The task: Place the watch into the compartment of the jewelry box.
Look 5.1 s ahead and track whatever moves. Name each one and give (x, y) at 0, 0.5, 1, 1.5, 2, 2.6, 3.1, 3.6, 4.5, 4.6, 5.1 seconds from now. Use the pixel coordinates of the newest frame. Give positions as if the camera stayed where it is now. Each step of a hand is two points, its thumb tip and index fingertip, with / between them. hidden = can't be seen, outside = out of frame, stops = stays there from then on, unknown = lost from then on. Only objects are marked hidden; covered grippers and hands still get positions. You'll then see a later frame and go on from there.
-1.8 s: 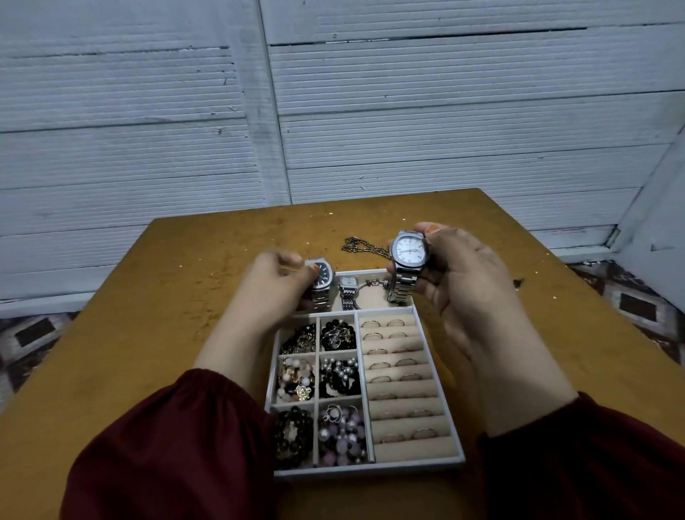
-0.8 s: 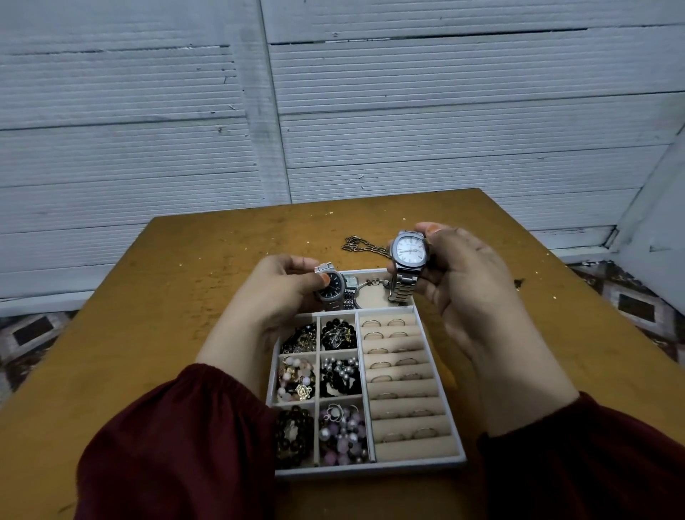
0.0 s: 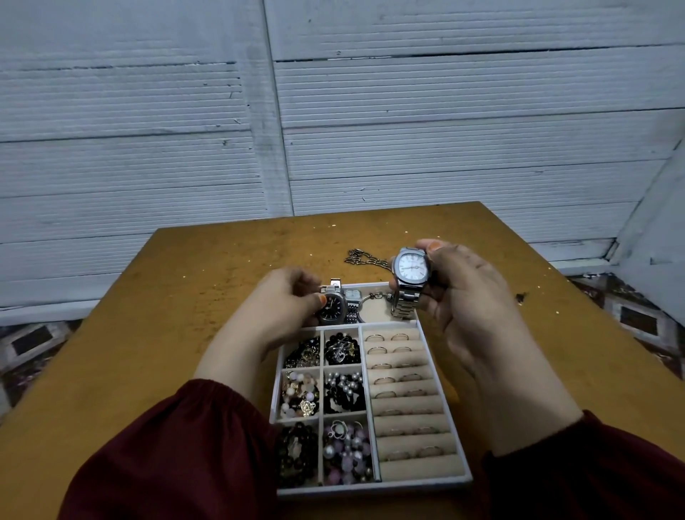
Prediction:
silver watch with white dial: (412, 267) (411, 267) (411, 267) (412, 267) (402, 262) (301, 250) (288, 278) (286, 290) (288, 307) (289, 308) (298, 301)
left hand: (319, 296)/(323, 287) (325, 298)/(330, 295) (325, 294)/(332, 290) (326, 290)/(334, 284) (276, 260)/(291, 257) (245, 316)/(258, 308) (242, 315)/(255, 307) stops
right hand: (427, 248)/(413, 245) (427, 247)/(413, 245) (427, 248)/(414, 245) (428, 247)/(415, 244) (409, 255)/(406, 237) (302, 244)/(295, 233) (284, 273)/(285, 263) (287, 291)/(286, 277) (281, 297)/(289, 292) (281, 296)/(289, 293) (293, 285)/(306, 287)

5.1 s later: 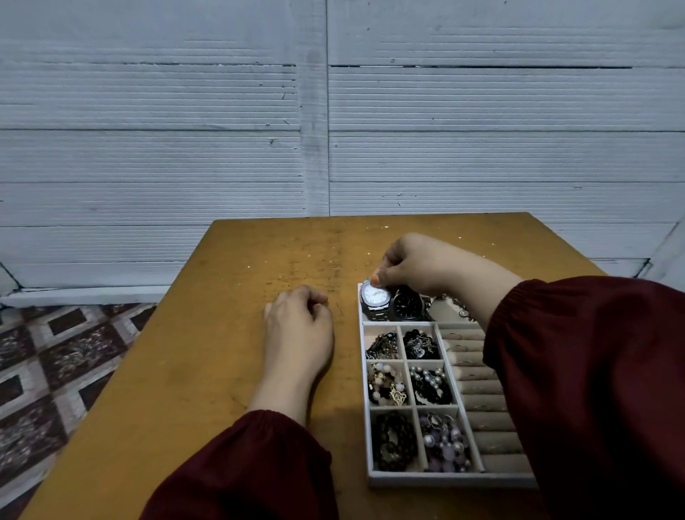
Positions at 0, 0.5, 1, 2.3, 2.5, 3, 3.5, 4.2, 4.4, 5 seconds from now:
silver watch with dark dial: (407, 306) (407, 306) (407, 306) (407, 306) (405, 304) (409, 282) (404, 275) (406, 249) (401, 265) (406, 287)
right hand: (369, 280)/(379, 283) (367, 286)/(375, 293) (369, 291)/(377, 289) (399, 254)/(415, 265) (394, 304)/(421, 301) (409, 282)/(416, 293) (404, 270)/(408, 274) (406, 246)/(406, 246) (404, 261)/(404, 260) (409, 282)/(409, 279)

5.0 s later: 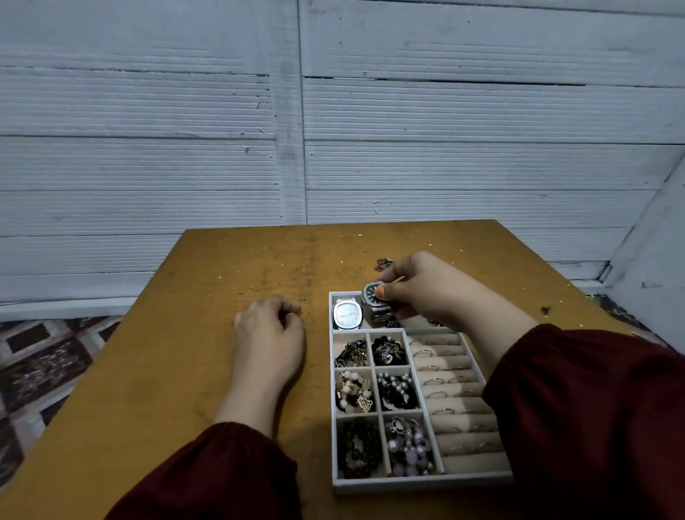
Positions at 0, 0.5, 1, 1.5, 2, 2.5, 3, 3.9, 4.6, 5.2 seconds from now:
silver watch with dark dial: (376, 294) (373, 273) (371, 290) (373, 299) stops
dark metal chain: (384, 265) (384, 265) (384, 265) (384, 265) (384, 265) (384, 265) (384, 265) (384, 265) (452, 257) (465, 236)
left hand: (288, 313)/(299, 309) (287, 311)/(298, 305) (289, 310)/(302, 306) (289, 312)/(300, 307) (290, 313)/(303, 308) (290, 312)/(301, 307) (327, 274)/(337, 265) (332, 253)/(326, 246) (326, 285)/(320, 265) (319, 329)/(311, 302)
right hand: (377, 290)/(377, 287) (378, 268)/(376, 272) (383, 284)/(369, 275) (379, 294)/(371, 286) (378, 295)/(374, 285) (379, 296)/(374, 277) (442, 266)/(434, 260) (437, 273)/(444, 272) (450, 215)/(448, 218) (464, 154)/(462, 161)

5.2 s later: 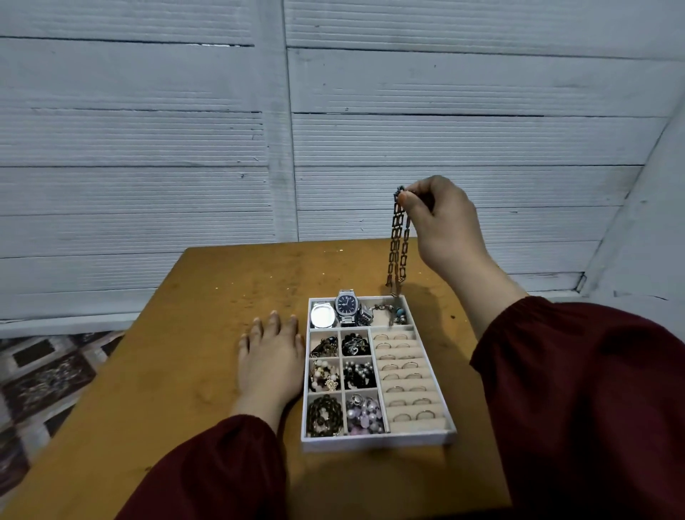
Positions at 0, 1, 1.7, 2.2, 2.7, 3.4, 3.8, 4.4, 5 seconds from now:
dark metal chain: (398, 249) (390, 267) (389, 286) (379, 306) (369, 314) (385, 313) stops
white compartment jewelry box: (376, 367) (376, 367) (376, 367) (376, 367) (376, 367) (376, 367) (376, 367) (373, 367) (363, 332)
left hand: (298, 328)/(293, 307) (290, 335)/(285, 311) (285, 336)/(283, 312) (284, 338)/(283, 311) (284, 336)/(283, 311) (284, 335)/(282, 310) (286, 341)/(286, 316) (303, 335)/(307, 332) (310, 291)/(311, 303)
right hand: (403, 187)/(404, 191) (401, 207)/(401, 212) (396, 244)/(396, 248) (379, 280)/(384, 289) (382, 302)/(387, 300) (392, 296)/(393, 288) (413, 314)/(413, 298) (412, 342)/(413, 321) (394, 293)/(397, 288)

